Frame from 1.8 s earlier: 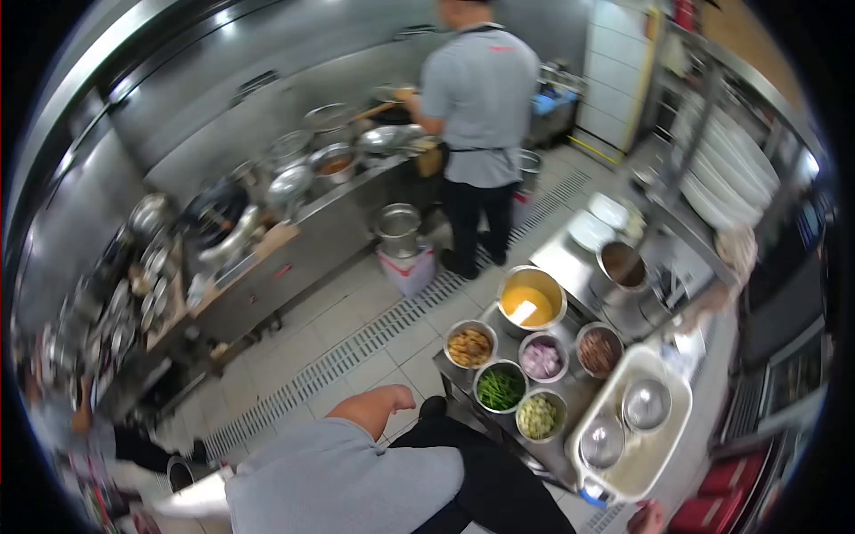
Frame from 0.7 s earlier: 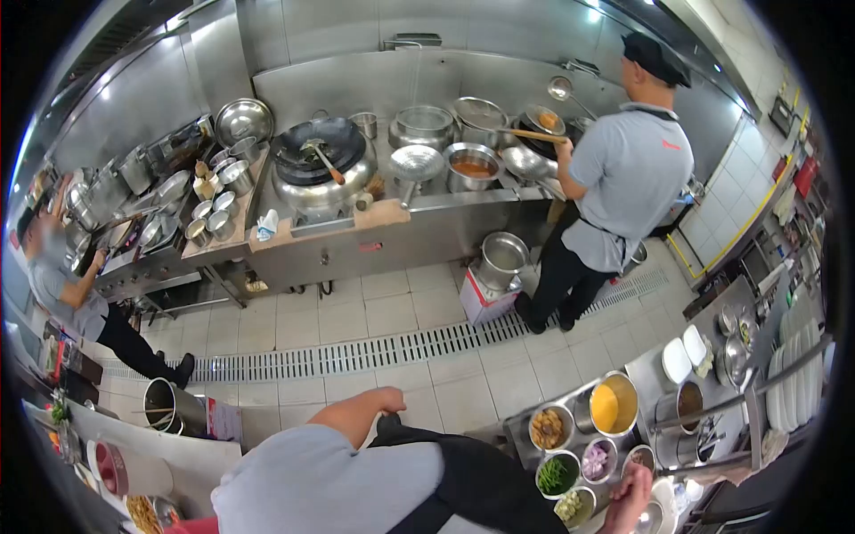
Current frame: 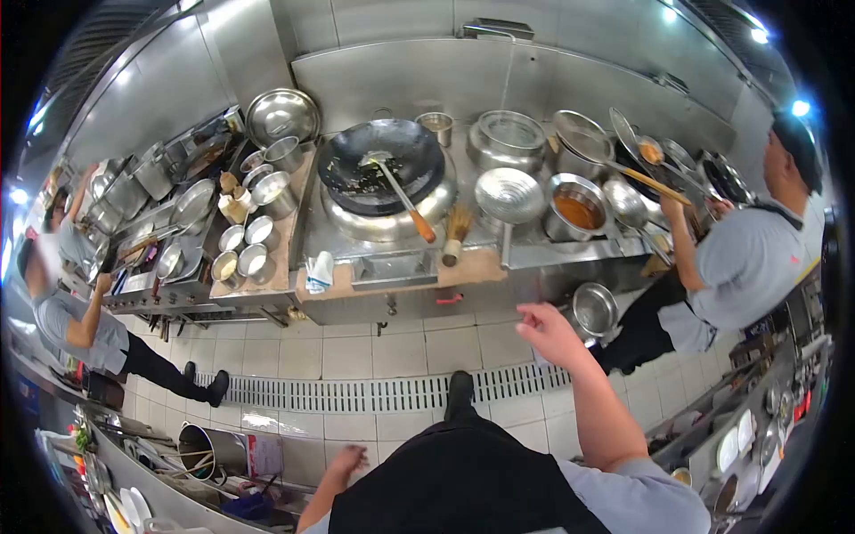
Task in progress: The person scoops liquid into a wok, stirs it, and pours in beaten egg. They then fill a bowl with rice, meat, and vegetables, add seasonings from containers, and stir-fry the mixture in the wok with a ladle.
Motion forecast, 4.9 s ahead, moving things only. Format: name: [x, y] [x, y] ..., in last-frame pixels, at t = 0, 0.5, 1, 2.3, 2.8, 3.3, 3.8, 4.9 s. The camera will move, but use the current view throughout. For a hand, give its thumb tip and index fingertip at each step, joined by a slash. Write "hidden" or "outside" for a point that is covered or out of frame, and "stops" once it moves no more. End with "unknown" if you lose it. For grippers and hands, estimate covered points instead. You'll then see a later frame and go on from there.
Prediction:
long steel ladle with wooden handle: [397, 191] [403, 174] [404, 170] [583, 206] [555, 163] [497, 125] [566, 175] [378, 171]
left hand: [364, 443]/[363, 447] [369, 438]/[367, 442] [337, 386]/[336, 380] [349, 347]/[351, 344] [353, 365]/[353, 360] [346, 380]/[347, 375] [338, 373]/[340, 368] [336, 391]/[334, 394]
right hand: [522, 324]/[521, 310] [432, 201]/[432, 186] [435, 198]/[432, 181] [581, 229]/[581, 231] [574, 188]/[566, 186] [521, 142]/[512, 142] [573, 216]/[581, 202] [414, 190]/[405, 173]

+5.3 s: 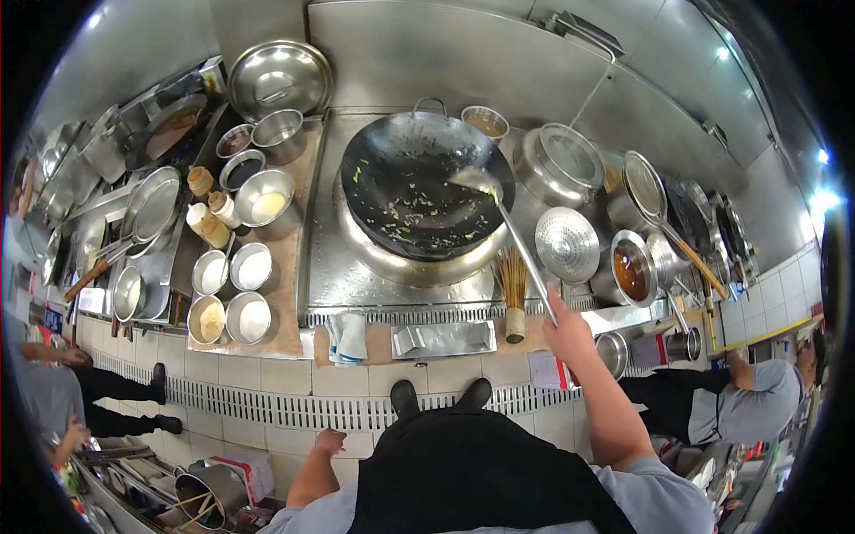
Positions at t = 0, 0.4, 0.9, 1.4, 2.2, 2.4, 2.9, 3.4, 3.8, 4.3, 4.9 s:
long steel ladle with wooden handle: [518, 243] [568, 288] [653, 533] outside outside outside outside outside outside outside outside
left hand: [346, 434]/[344, 436] [353, 428]/[352, 423] [443, 436]/[436, 432] [540, 466]/[536, 461] [516, 474]/[506, 469] [511, 462]/[501, 456] unknown
right hand: [550, 321]/[552, 282] [571, 353]/[559, 333] outside outside outside outside outside outside outside outside outside

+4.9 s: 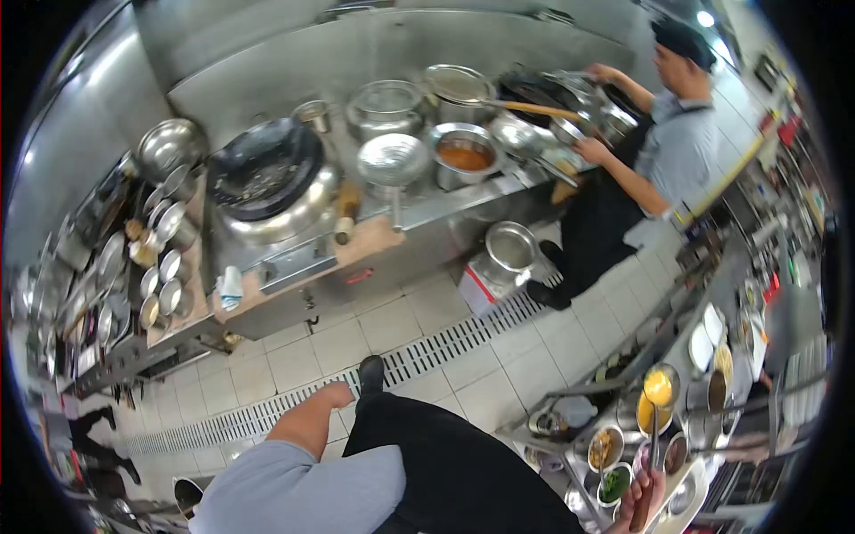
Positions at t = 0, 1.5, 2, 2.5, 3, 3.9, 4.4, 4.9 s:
long steel ladle with wooden handle: [655, 441] [253, 156] [271, 172] hidden hidden hidden hidden hidden
steel mixing bowl: [681, 497] [681, 497] [681, 497] [681, 497] [681, 497] [677, 489] [662, 501] [643, 516]
clear plastic bag: [708, 467] [708, 467] [708, 467] [708, 467] [708, 467] [708, 467] [711, 465] [692, 479]
left hand: [349, 397]/[343, 396] [290, 428]/[290, 425] [332, 282]/[333, 284] [400, 232]/[394, 225] [491, 373]/[486, 370] [680, 506]/[675, 505] [686, 501]/[677, 495] [706, 474]/[701, 474]
right hand: [656, 465]/[646, 454] [278, 180]/[282, 171] [325, 218]/[332, 189] [451, 506]/[449, 512] [500, 509]/[503, 508] [684, 509]/[682, 510] [712, 487]/[716, 483] [690, 517]/[692, 513]

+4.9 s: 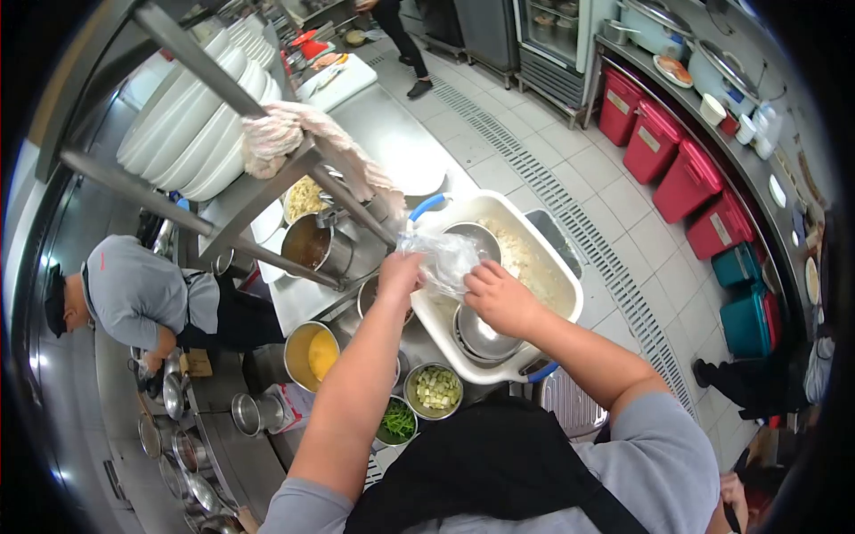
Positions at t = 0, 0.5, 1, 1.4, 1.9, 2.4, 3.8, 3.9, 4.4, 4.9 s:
steel mixing bowl: [473, 242] [473, 242] [473, 242] [467, 256] [422, 237] [408, 235] [415, 289] [417, 292] [351, 340] [353, 354]
clear plastic bag: [441, 259] [483, 277] [528, 265] [541, 281] [519, 266] [464, 283] [469, 240] [440, 273] [478, 253] [491, 238]
portion of cooked white rice: hidden hidden hidden hidden hidden hidden [426, 290] [428, 295] [368, 343] [382, 350]
left hand: [425, 249]/[427, 253] [502, 326]/[503, 313] [510, 317]/[502, 310] [453, 263]/[439, 269] [399, 255]/[398, 257] [391, 257]/[395, 262] [398, 296]/[399, 296] [405, 297]/[406, 299] [343, 355]/[348, 349] [354, 360]/[359, 356]
right hand: [478, 304]/[473, 297] [469, 257]/[472, 233] [536, 244]/[524, 249] [522, 268]/[529, 267] [506, 234]/[502, 247] [426, 280]/[431, 284] [459, 271]/[454, 222] [435, 295]/[415, 263] [461, 268]/[460, 260] [468, 247]/[460, 242]

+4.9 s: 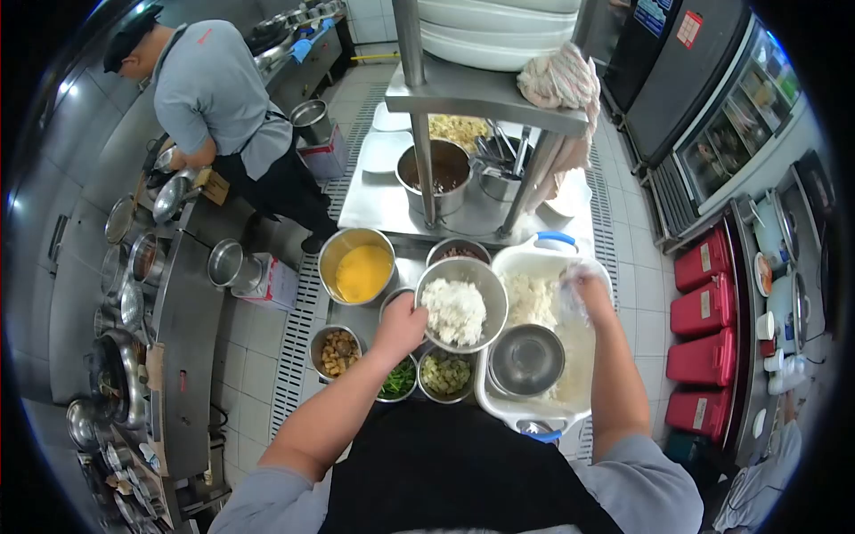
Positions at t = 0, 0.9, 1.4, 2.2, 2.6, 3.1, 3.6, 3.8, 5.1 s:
steel mixing bowl: [461, 304] [381, 342] [357, 345] [417, 277] [376, 307] [426, 280] [435, 288] [385, 313] [380, 451]
clear plastic bag: [580, 287] [557, 315] hidden hidden hidden hidden hidden hidden hidden
portion of cooked white rice: [453, 311] [380, 341] [365, 346] [418, 275] [377, 305] [426, 276] [435, 281] [390, 304] [383, 438]
left hand: [422, 302]/[425, 301] [349, 350]/[355, 340] [336, 361]/[342, 354] [389, 284]/[393, 284] [351, 319]/[355, 320] [395, 288]/[401, 286] [402, 298]/[410, 292] [357, 325]/[366, 313] [345, 442]/[356, 427]
right hand: [568, 282]/[563, 273] [548, 292]/[553, 296] [453, 267]/[453, 260] [453, 239]/[453, 237] [456, 279]/[457, 269] [447, 254]/[452, 250] [449, 242]/[456, 238] [483, 214]/[489, 211] [508, 505]/[509, 505]

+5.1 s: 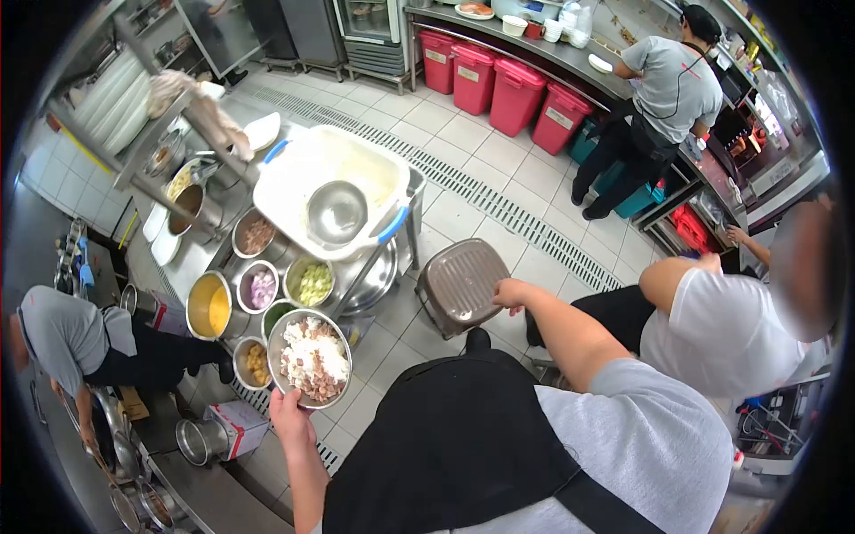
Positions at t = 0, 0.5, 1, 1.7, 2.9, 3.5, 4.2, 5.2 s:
steel mixing bowl: [310, 358] [371, 286] [380, 256] [466, 136] [386, 112] [368, 130] [325, 163] [319, 159]
portion of cooked white rice: [313, 355] [374, 282] [384, 255] [468, 135] [385, 112] [366, 132] [325, 165] [317, 162]
left hand: [295, 387]/[292, 371] [346, 305]/[347, 291] [355, 275]/[356, 261] [462, 143]/[452, 139] [383, 116]/[377, 118] [372, 133]/[367, 138] [337, 167]/[335, 169] [332, 164]/[329, 165]
right hand: [494, 298]/[500, 299] [518, 267]/[523, 267] [518, 239]/[522, 234] [585, 192]/[587, 195] [410, 84]/[406, 82] [274, 197]/[268, 202] [263, 179]/[257, 184] [239, 170]/[235, 170]

